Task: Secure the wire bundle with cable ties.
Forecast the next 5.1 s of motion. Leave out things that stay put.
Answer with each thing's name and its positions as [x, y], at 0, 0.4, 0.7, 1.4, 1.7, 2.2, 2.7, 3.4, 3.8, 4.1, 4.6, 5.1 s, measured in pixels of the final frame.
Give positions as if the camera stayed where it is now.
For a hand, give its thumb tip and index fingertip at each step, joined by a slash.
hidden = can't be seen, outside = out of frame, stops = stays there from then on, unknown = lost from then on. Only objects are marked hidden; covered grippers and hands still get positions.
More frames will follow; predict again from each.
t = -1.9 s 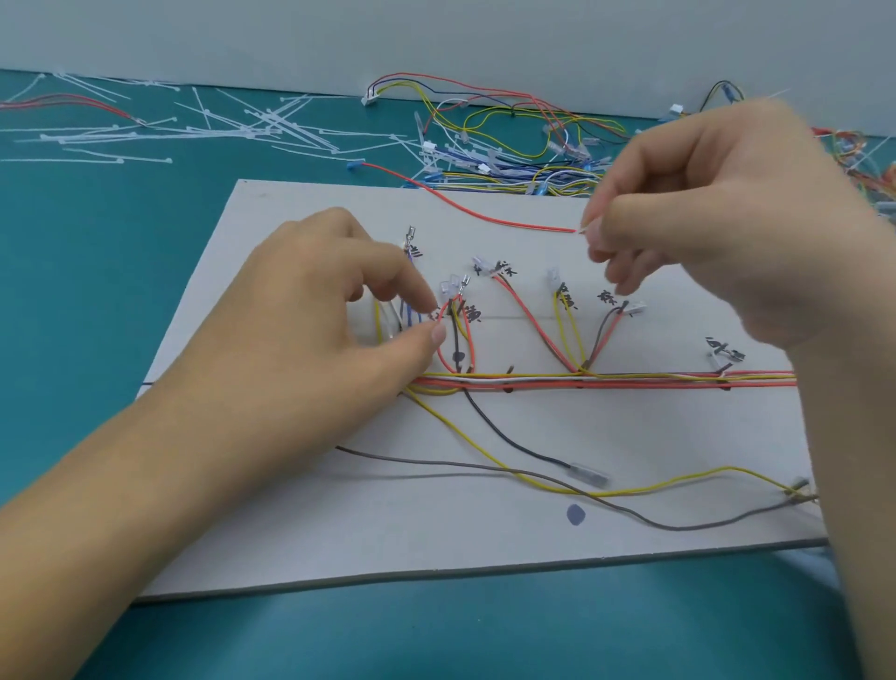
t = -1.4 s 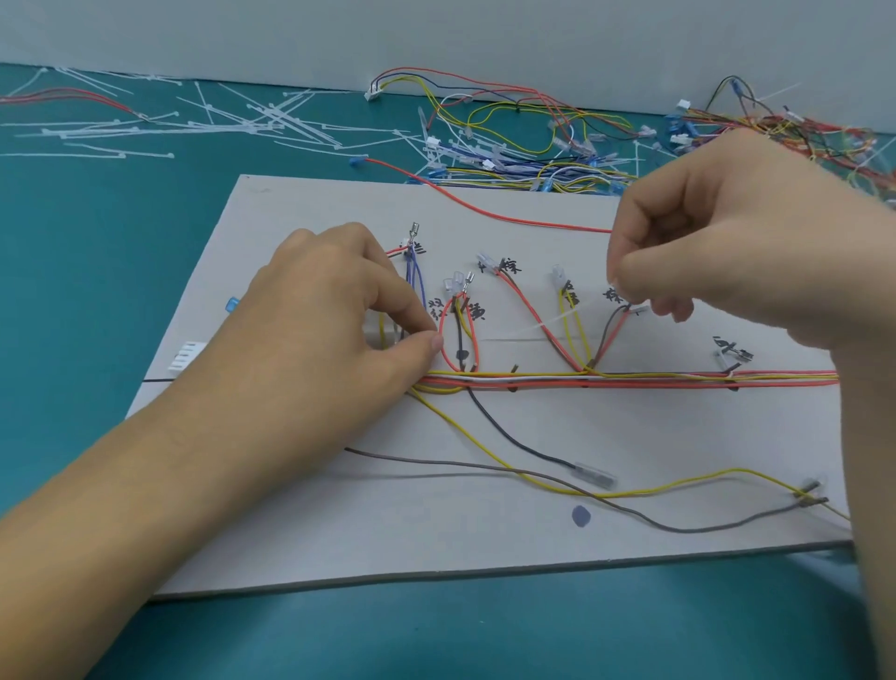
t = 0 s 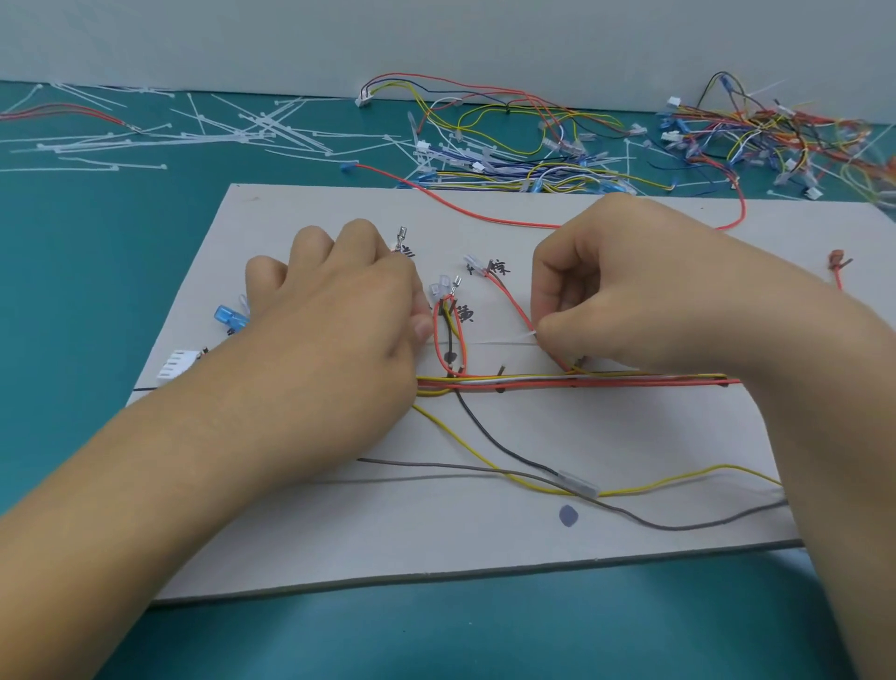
white cable tie: [493, 341] [482, 346] [479, 350] [472, 346] [466, 335] [472, 326] [472, 327] [466, 325] [471, 320] [473, 320] [474, 317] [482, 300]
left hand: [419, 298]/[415, 315] [465, 310]/[450, 328] [476, 329]/[465, 338] [438, 332]/[468, 329] [447, 326]/[462, 320] [453, 328]/[458, 337] [453, 334]/[461, 340] [453, 327]/[463, 332] [461, 322]/[465, 330] [462, 324]/[465, 330] [461, 328]/[459, 333] [444, 336]/[448, 346]
right hand: [545, 327]/[546, 335] [521, 340]/[516, 348] [513, 344]/[511, 353] [505, 337]/[500, 343] [500, 333]/[494, 339] [498, 323]/[498, 333] [491, 328]/[493, 336] [474, 324]/[487, 336] [488, 323]/[491, 335] [482, 327]/[493, 336] [495, 303]/[507, 323] [518, 267]/[526, 290]

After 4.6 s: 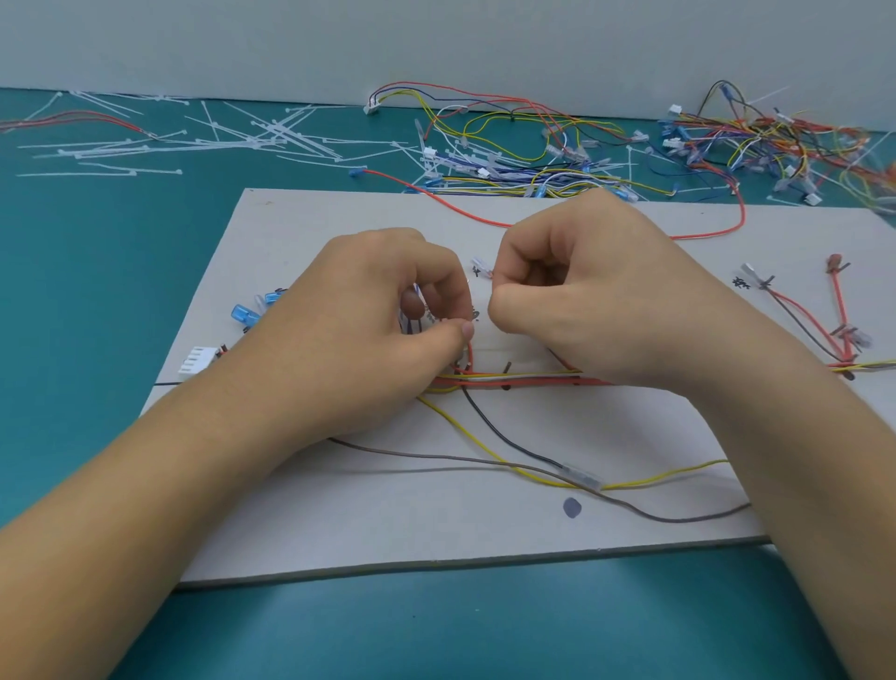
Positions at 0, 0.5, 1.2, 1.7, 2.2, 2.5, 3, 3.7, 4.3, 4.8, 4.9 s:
white cable tie: [480, 315] [488, 299] [472, 310] [476, 299] [480, 300] [478, 301] [488, 295] [488, 293] [488, 295] [499, 302] [504, 305]
left hand: [467, 327]/[465, 331] [451, 334]/[455, 344] [471, 349]/[460, 336] [460, 338]/[448, 337] [451, 339]/[450, 340] [450, 337]/[447, 343] [455, 334]/[454, 343] [456, 333]/[458, 339] [455, 333]/[453, 346] [460, 334]/[461, 338] [461, 337]/[465, 329]
right hand: [500, 303]/[512, 322] [523, 268]/[530, 290] [484, 326]/[474, 328] [470, 312]/[481, 336] [481, 308]/[491, 335] [482, 305]/[497, 332] [494, 290]/[510, 321] [492, 289]/[502, 314] [499, 284]/[512, 312] [492, 301]/[518, 325] [492, 323]/[518, 336]

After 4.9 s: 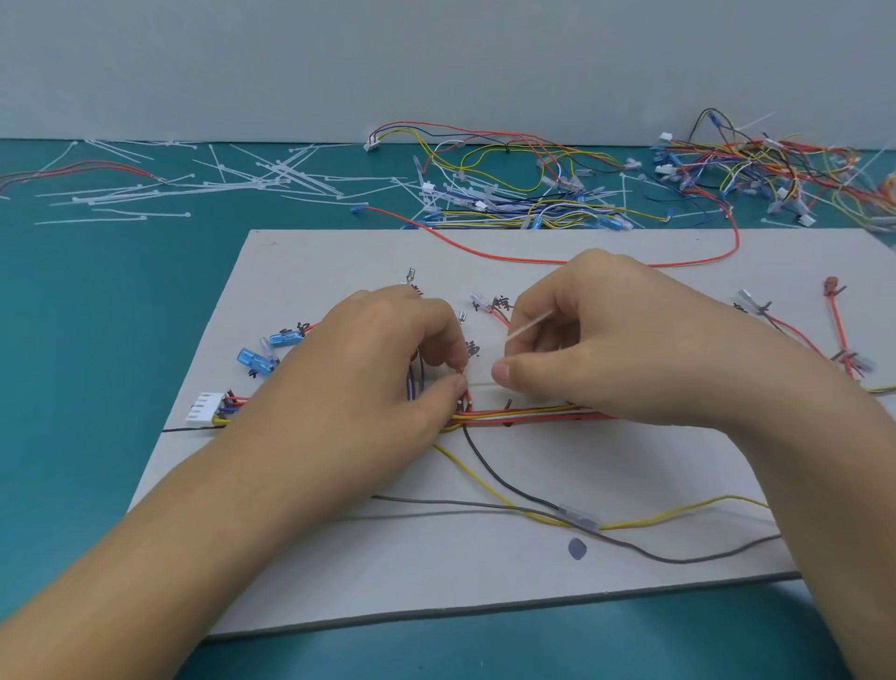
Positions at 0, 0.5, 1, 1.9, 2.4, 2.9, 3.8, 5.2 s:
white cable tie: [504, 344] [478, 351] [473, 358] [427, 380] [417, 357] [410, 346] [419, 370] [445, 428]
white cable tie: hidden hidden hidden hidden hidden [394, 228] [476, 299] [466, 386]
left hand: [463, 375]/[466, 369] [477, 410]/[480, 410] [480, 400]/[469, 407] [419, 412]/[411, 414] [425, 364]/[388, 375] [416, 362]/[389, 373] [422, 390]/[417, 403] [486, 495]/[469, 470]
right hand: [493, 362]/[518, 373] [523, 398]/[520, 415] [523, 400]/[519, 417] [455, 431]/[440, 412] [472, 217]/[442, 225] [407, 223]/[388, 232] [480, 240]/[468, 244] [475, 328]/[459, 341]

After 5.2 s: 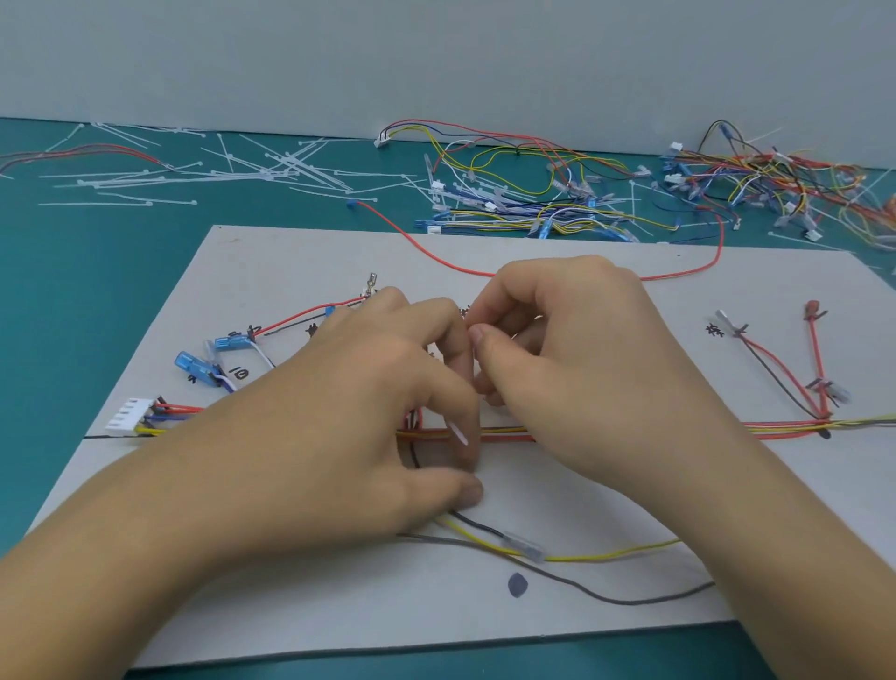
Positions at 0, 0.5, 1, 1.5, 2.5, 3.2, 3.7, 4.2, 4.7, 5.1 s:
white cable tie: [454, 428] [442, 429] hidden hidden hidden hidden hidden hidden [469, 397] [469, 397]
white cable tie: [475, 386] [469, 381] [472, 386] [475, 397] [469, 399] [475, 404] [474, 416] [472, 421] [489, 441] [505, 422]
left hand: [494, 497]/[476, 471] [501, 488]/[454, 472] [477, 454]/[445, 458] [427, 496]/[421, 488] [504, 494]/[438, 468] [427, 475]/[427, 462] [404, 377]/[421, 398] [444, 390]/[462, 388] [461, 434]/[475, 447] [492, 425]/[491, 435]
right hand: [485, 328]/[470, 340] [486, 334]/[473, 346] [480, 336]/[477, 347] [479, 337]/[475, 347] [474, 343]/[473, 350] [474, 345]/[471, 355] [478, 377]/[478, 388] [482, 389]/[489, 403] [496, 372]/[498, 389] [494, 387]/[494, 399]

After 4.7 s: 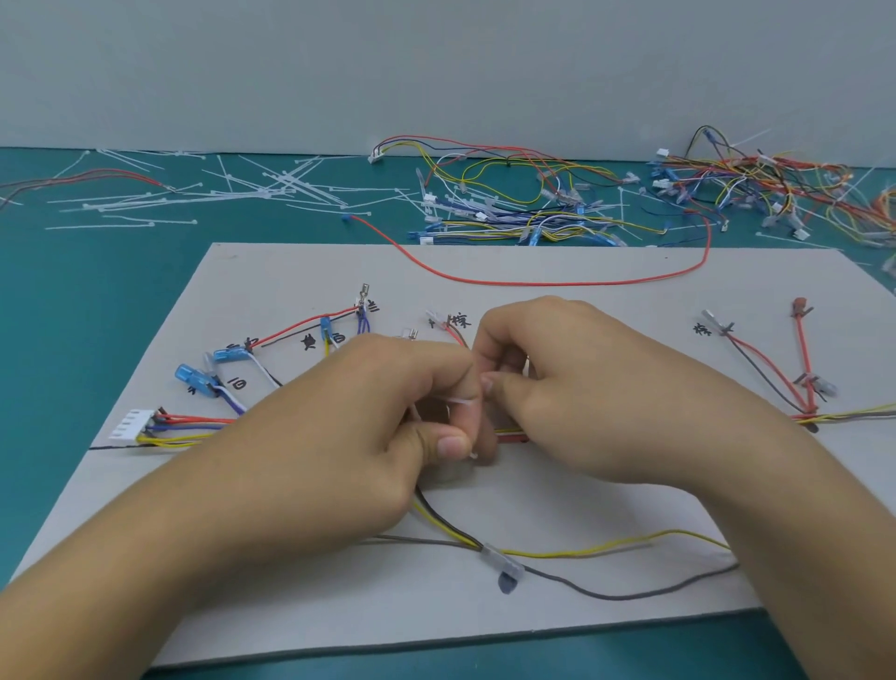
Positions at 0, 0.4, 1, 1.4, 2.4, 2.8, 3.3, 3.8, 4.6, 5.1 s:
white cable tie: [477, 442] [492, 423] [475, 418] [477, 407] [461, 403] [461, 405] [462, 403] [462, 401] [431, 421] [449, 411]
left hand: [449, 436]/[462, 448] [478, 425]/[477, 435] [469, 428]/[492, 412] [461, 403]/[468, 414] [450, 403]/[453, 415] [448, 402]/[451, 415] [448, 401]/[451, 413] [454, 397]/[457, 406] [461, 397]/[440, 353] [470, 389]/[443, 383]
right hand: [484, 375]/[486, 392] [483, 390]/[483, 401] [483, 382]/[484, 396] [473, 388]/[482, 399] [472, 387]/[487, 397] [474, 385]/[489, 395] [477, 385]/[493, 397] [473, 386]/[488, 396] [459, 389]/[485, 398] [473, 383]/[482, 398]

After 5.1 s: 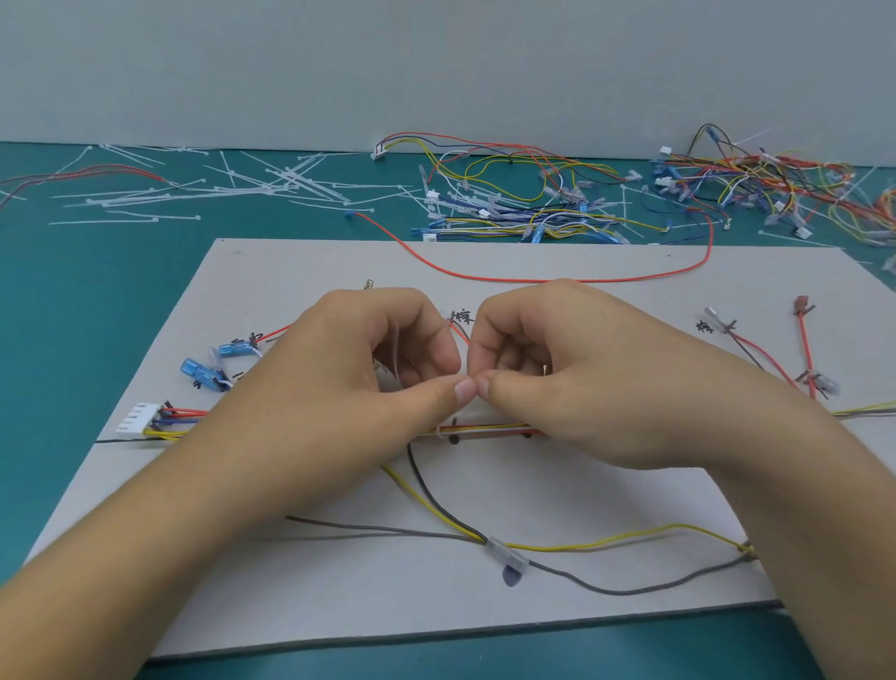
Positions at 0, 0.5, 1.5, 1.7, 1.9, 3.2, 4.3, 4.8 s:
white cable tie: [454, 407] [456, 409] [472, 385] [472, 388] [471, 385] [477, 384] [490, 382] [494, 398]
left hand: [475, 384]/[448, 378] [471, 384]/[476, 387] [470, 405]/[469, 411] [472, 414]/[469, 416] [472, 413]/[469, 414] [472, 416]/[467, 406] [466, 421]/[461, 408] [468, 420]/[454, 419]
right hand: [478, 379]/[487, 393] [476, 374]/[481, 386] [493, 350]/[491, 363] [490, 348]/[487, 359] [467, 351]/[481, 365] [512, 346]/[498, 326] [528, 338]/[532, 317] [527, 368]/[530, 382]

